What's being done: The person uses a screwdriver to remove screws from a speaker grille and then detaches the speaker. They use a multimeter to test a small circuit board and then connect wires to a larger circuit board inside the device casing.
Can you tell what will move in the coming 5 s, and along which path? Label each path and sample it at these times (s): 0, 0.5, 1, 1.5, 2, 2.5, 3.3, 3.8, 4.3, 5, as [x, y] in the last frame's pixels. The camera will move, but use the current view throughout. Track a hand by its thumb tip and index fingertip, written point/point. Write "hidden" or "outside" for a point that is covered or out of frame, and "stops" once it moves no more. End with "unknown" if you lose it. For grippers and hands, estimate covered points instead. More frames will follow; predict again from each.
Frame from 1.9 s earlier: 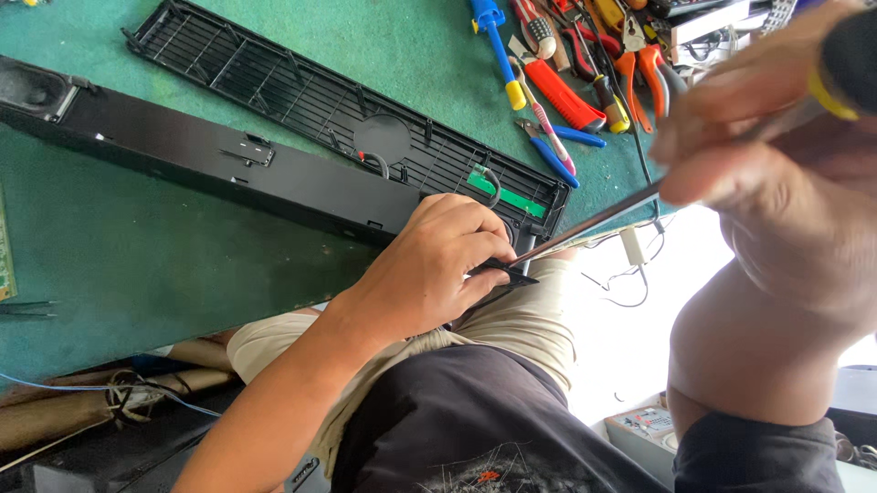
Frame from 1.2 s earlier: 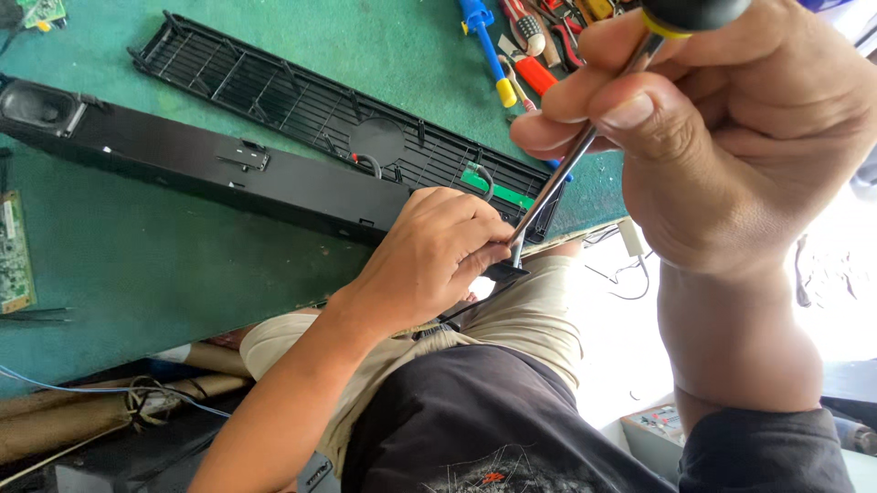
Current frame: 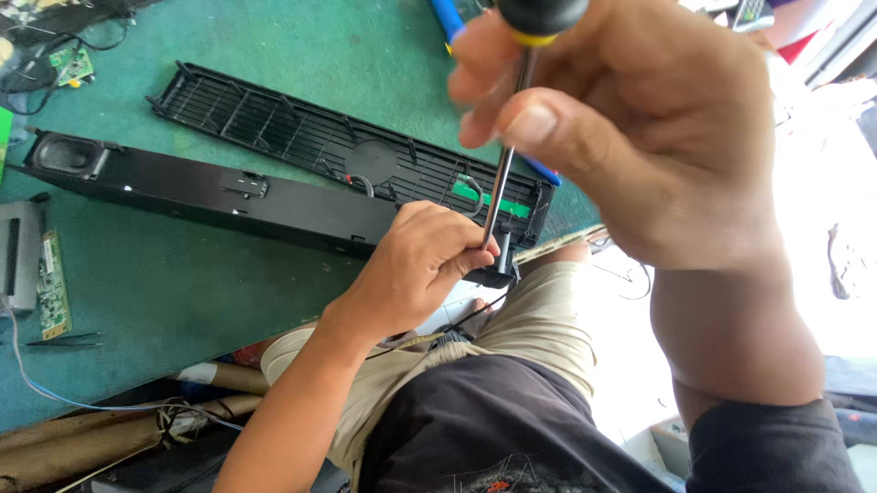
black and yellow screwdriver: [525, 71] [526, 83] [524, 75] [536, 83] [520, 95] [548, 87] [521, 101] [547, 48] [570, 13] [568, 107]
left hand: [491, 256]/[485, 257] [503, 249]/[498, 233] [484, 243]/[513, 213] [493, 251]/[508, 203] [507, 259]/[512, 223] [496, 252]/[515, 219] [487, 249]/[514, 225] [491, 298]/[481, 212] [487, 292]/[475, 215] [393, 258]/[397, 186]
right hand: [502, 117]/[512, 65] [507, 110]/[527, 85] [474, 126]/[501, 85] [503, 118]/[528, 82] [486, 156]/[509, 95] [488, 138]/[532, 112] [485, 148]/[492, 109] [654, 2]/[485, 19] outside [571, 122]/[556, 108]

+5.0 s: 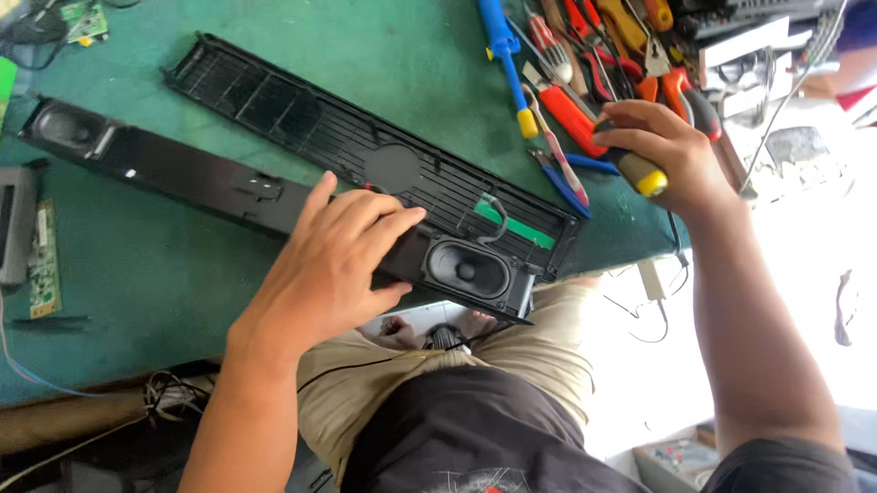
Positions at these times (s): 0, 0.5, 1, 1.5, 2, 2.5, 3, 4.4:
black and yellow screwdriver: [617, 148] [577, 149] stops
black soundbar housing with speakers: [274, 205] [301, 206] [294, 214] [293, 262] [308, 241] [313, 230] [329, 224] [299, 237]
black ribbed cover panel: [370, 157] [370, 157] [370, 157] [384, 168] [390, 176] [387, 167] [388, 162] [382, 168]
left hand: [403, 285]/[419, 213] [371, 279]/[387, 200] [377, 286]/[393, 223] [363, 290]/[373, 280] [392, 345]/[365, 303] [392, 299]/[381, 287] [349, 252]/[346, 248] [352, 224]/[338, 237]
right hand: [612, 157]/[599, 140] [645, 190]/[649, 165] [570, 255]/[578, 200] [540, 302]/[530, 198] [542, 305]/[548, 203] [557, 294]/[562, 201] [540, 280]/[562, 207] [547, 291]/[557, 214]

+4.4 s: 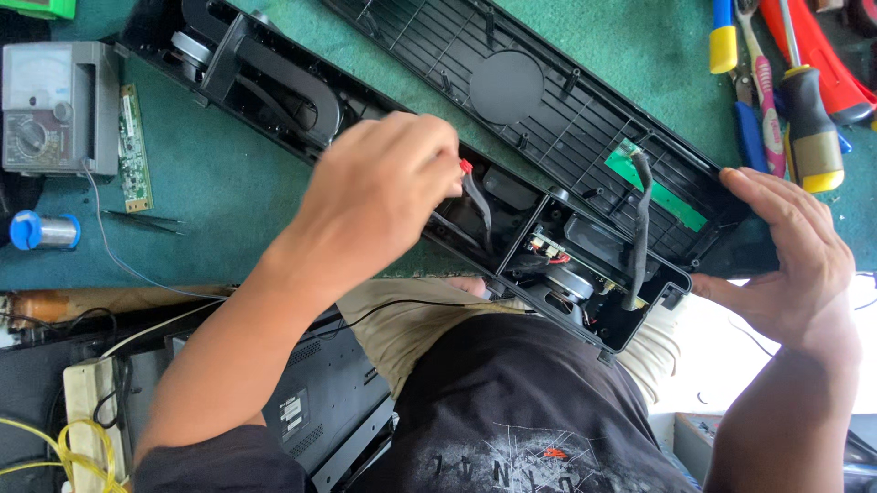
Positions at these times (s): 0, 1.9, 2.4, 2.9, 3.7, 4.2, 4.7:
black soundbar housing with speakers: [391, 178] [389, 187] [387, 183] [388, 185] [409, 159] [420, 158] [409, 162]
black ribbed cover panel: [496, 82] hidden hidden [489, 108] [493, 77] [495, 73] [489, 80]
left hand: [456, 166]/[437, 182] [392, 268]/[444, 233] [405, 259]/[391, 264] [401, 281]/[416, 303] [457, 266]/[436, 254] [468, 267]/[435, 257] [457, 274]/[422, 253]

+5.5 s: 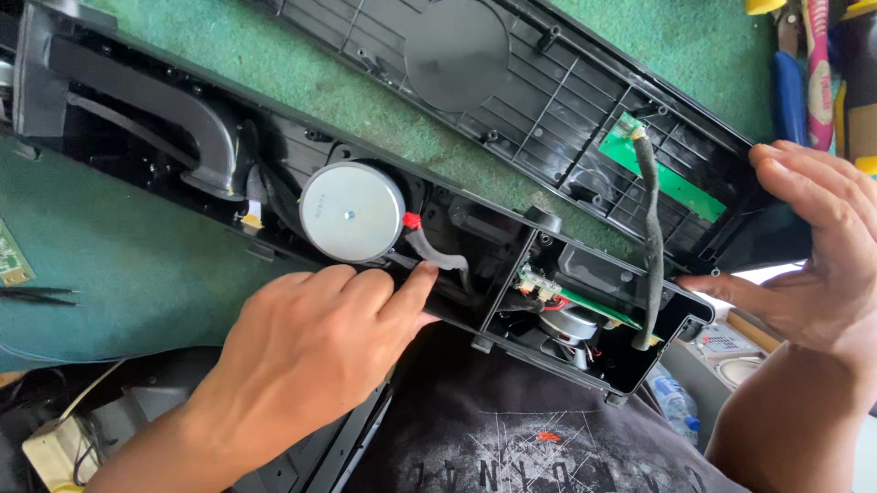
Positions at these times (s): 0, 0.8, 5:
left hand: [429, 317]/[425, 272] [392, 297]/[386, 282] [274, 232]/[228, 270]
right hand: [683, 286]/[772, 168] [526, 438]/[507, 335] unknown

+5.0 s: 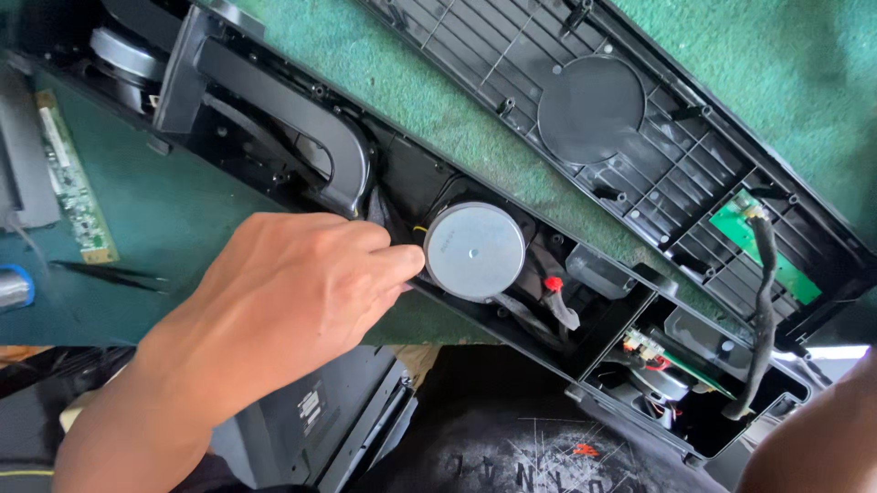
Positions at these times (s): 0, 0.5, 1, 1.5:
left hand: [383, 263]/[344, 298] [406, 286]/[365, 324] [443, 238]/[398, 282] [507, 235]/[495, 233]

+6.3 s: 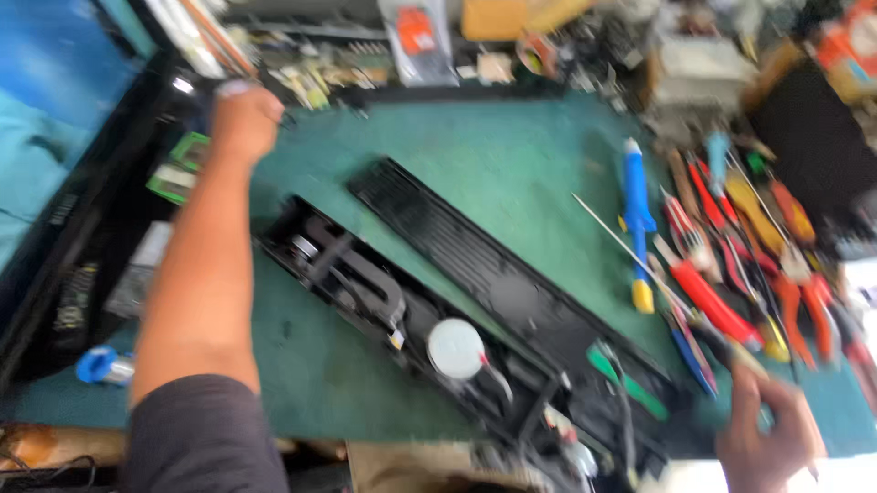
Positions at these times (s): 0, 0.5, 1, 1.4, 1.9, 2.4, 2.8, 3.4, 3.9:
black soundbar housing with speakers: [438, 349] [438, 349] [438, 349] [438, 349] [438, 349] [453, 334] [467, 307] [457, 242] [465, 246]
black ribbed cover panel: [500, 285] [500, 285] [500, 285] [500, 285] [500, 285] [500, 285] [507, 269] [495, 210] [503, 224]
small circuit board with black wires: hidden hidden hidden [489, 174] [432, 167] [410, 248] [418, 216] [406, 150] [505, 374]
left hand: [265, 99]/[267, 110] [308, 94]/[316, 96] [334, 119]/[337, 115] [435, 189]/[439, 209] [387, 201]/[395, 210] [378, 275]/[376, 258] [384, 241]/[386, 229] [379, 177]/[380, 162] [450, 358]/[467, 354]

